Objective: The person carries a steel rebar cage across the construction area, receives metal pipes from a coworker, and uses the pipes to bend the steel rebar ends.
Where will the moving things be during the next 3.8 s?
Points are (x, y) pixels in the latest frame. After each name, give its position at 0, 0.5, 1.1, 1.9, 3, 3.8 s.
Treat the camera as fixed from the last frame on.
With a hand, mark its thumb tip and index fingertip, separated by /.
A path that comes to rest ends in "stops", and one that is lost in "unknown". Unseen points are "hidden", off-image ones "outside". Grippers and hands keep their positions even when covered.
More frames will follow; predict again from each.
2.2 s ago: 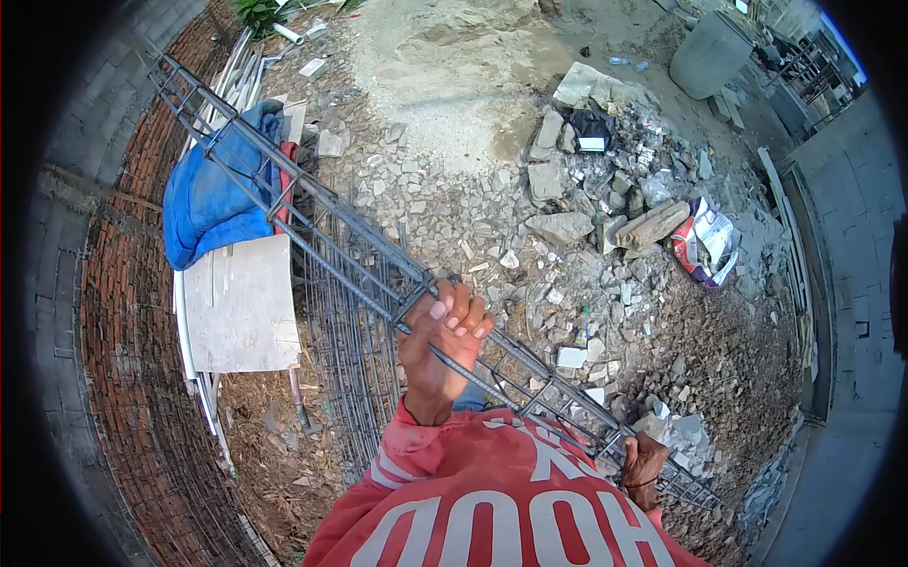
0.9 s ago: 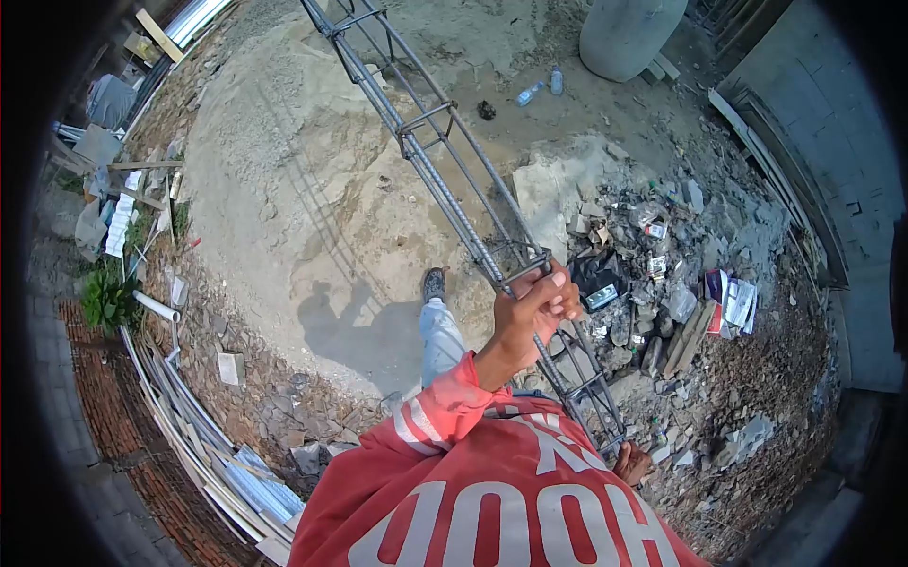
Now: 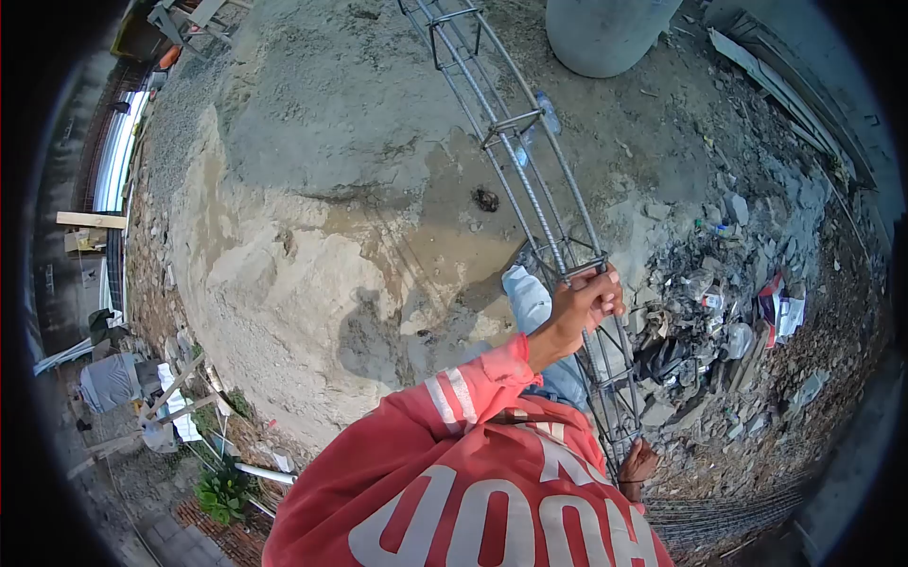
steel rebar cage: (570, 252) (528, 129) (490, 106) (496, 108) (506, 114) (502, 152)
crumpled brown scrap: (485, 200) (485, 200) (485, 200) (485, 200) (484, 198) (658, 270)
left hand: (613, 272)/(613, 282) (548, 100)/(551, 114) (501, 123)/(499, 125) stops
right hand: (639, 442)/(633, 458) (593, 291)/(579, 315) (521, 147)/(539, 150) (562, 139)/(575, 127) (491, 208)/(493, 197) (513, 261)/(525, 255)

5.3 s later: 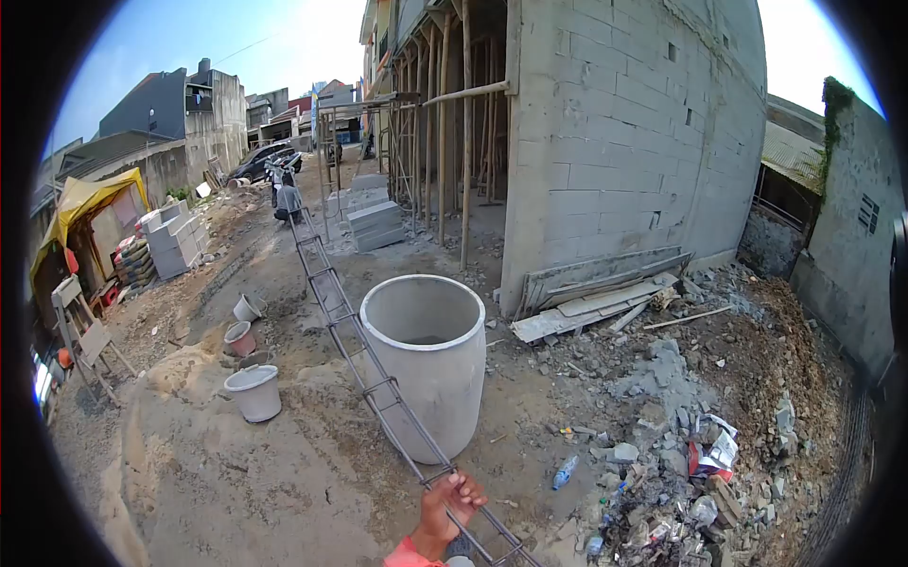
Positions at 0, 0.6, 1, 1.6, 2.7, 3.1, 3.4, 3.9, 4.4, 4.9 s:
steel rebar cage: (423, 451) (515, 303) (536, 261) (504, 231) (425, 193) (400, 188) (374, 185) (349, 182) (322, 173) (283, 173)
left hand: (455, 463)/(460, 471) (512, 264)/(512, 274) (543, 230)/(543, 236) (520, 212)/(519, 214) (438, 178)/(438, 180) (411, 174)/(410, 176) (381, 169)/(381, 171) (351, 163)/(350, 165) (323, 156)/(322, 158) (283, 158)/(283, 160)
right hand: (600, 566)/outside (649, 444)/(658, 467) (643, 341)/(655, 357) (588, 271)/(597, 279) (466, 206)/(472, 209) (436, 199)/(442, 202) (412, 197)/(418, 199) (386, 196)/(389, 198) (353, 183)/(356, 185) (312, 181)/(314, 181)

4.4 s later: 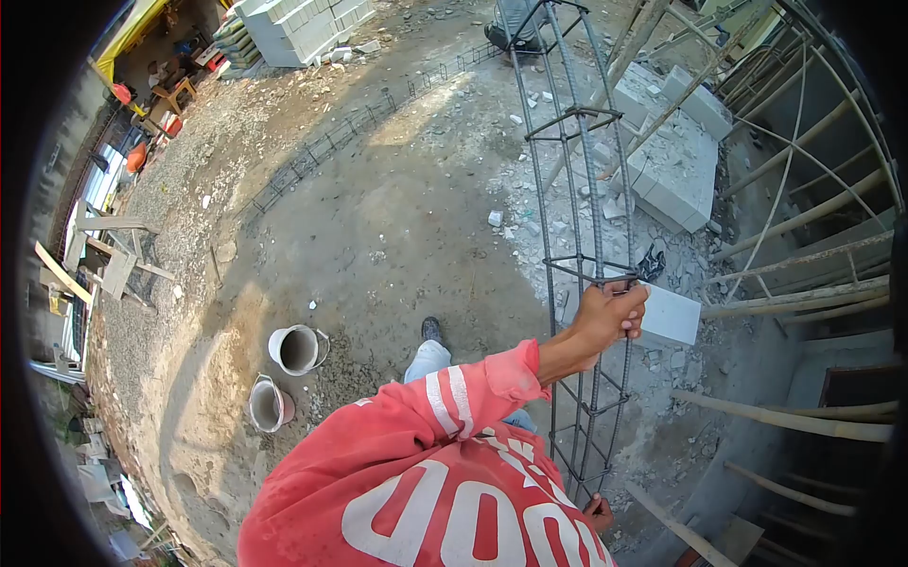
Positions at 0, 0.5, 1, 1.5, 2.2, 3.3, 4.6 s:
steel rebar cage: (589, 262) (406, 73) (388, 76) (358, 84) (291, 80) (303, 99) (399, 54)
left hand: (648, 288)/(631, 304) (415, 35)/(409, 45) (337, 6)/(330, 14) (287, 30)/(281, 38) (210, 73)/(208, 80) (214, 96)/(217, 97) (285, 89)/(286, 91)
right hand: (596, 492)/(590, 509) (504, 310)/(506, 331) (418, 129)/(431, 151) (362, 76)/(378, 93) (300, 70)/(317, 80) (258, 82)/(277, 87) (405, 38)/(419, 43)

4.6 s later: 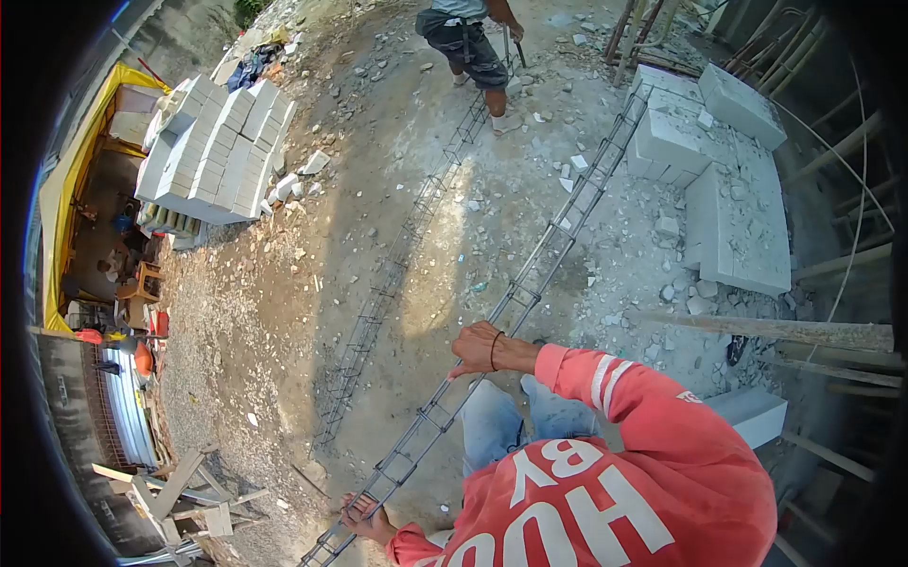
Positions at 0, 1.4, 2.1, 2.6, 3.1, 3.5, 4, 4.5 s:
steel rebar cage: (454, 394) (528, 279) (524, 263) (545, 191) stops
left hand: (342, 510)/(339, 499) (473, 306)/(478, 308) (497, 280)/(480, 277) (507, 278)/(496, 279) (393, 211)/(379, 209) outside (424, 21)/(421, 22) (461, 51)/(457, 55)
right hand: (452, 382)/(472, 356) (522, 212)/(522, 207) (519, 210)/(513, 206) (594, 276)/(600, 277) (544, 183)/(543, 181) (495, 72)/(497, 77) (543, 108)/(540, 114) (618, 167)/(617, 170)

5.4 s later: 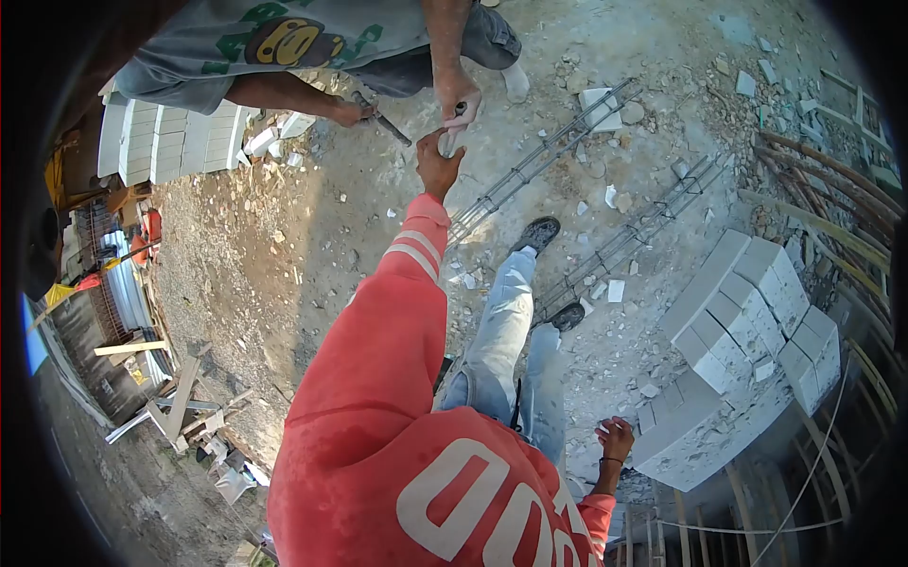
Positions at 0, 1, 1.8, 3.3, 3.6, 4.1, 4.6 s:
metal pipe: (454, 128) (603, 307) (719, 373) (762, 194) (752, 174) (759, 162) (753, 150)
claw hammer: (383, 122) (383, 122) (383, 122) (678, 202) (655, 210) (652, 225) (657, 212)
left hand: (463, 151)/(444, 130) (583, 307)/(596, 290) (595, 202)/(568, 169) (715, 180)/(712, 188) (698, 184)/(696, 190) (699, 198)/(698, 206) (701, 185)/(701, 195)
right hand: (610, 421)/(613, 416) (599, 284)/(593, 287) (749, 385)/(731, 379) (771, 186)/(763, 192) (759, 163)/(752, 170) (767, 141)/(758, 150) (754, 131)/(751, 142)

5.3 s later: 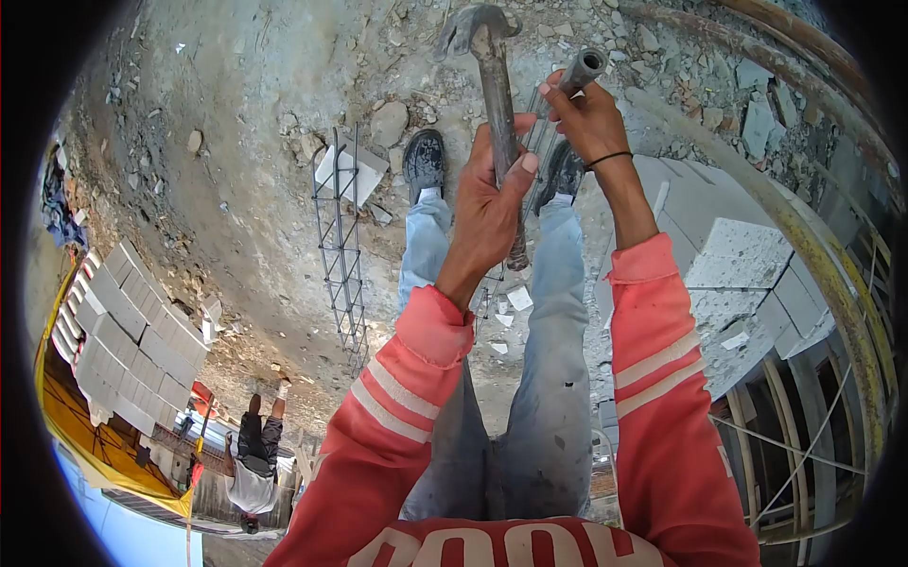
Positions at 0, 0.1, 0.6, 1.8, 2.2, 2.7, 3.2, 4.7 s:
metal pipe: (569, 84) (584, 102) (613, 171) (611, 175) (622, 146) (579, 77) (595, 68) (569, 61)
claw hammer: (501, 128) (507, 111) (476, 229) (459, 233) (459, 230) (495, 143) (593, 112) (663, 168)
left hand: (531, 155)/(538, 138) (538, 134)/(547, 127) (493, 231)/(505, 237) (474, 239)/(486, 244) (474, 236)/(486, 242) (513, 146)/(522, 153) (615, 109)/(614, 97) (606, 41)/(577, 70)
right hand: (542, 92)/(553, 90) (555, 108)/(572, 103) (620, 170)/(620, 171) (634, 175)/(627, 173) (631, 124)/(639, 133) (566, 60)/(578, 66) (596, 95)/(589, 68) (658, 117)/(654, 108)

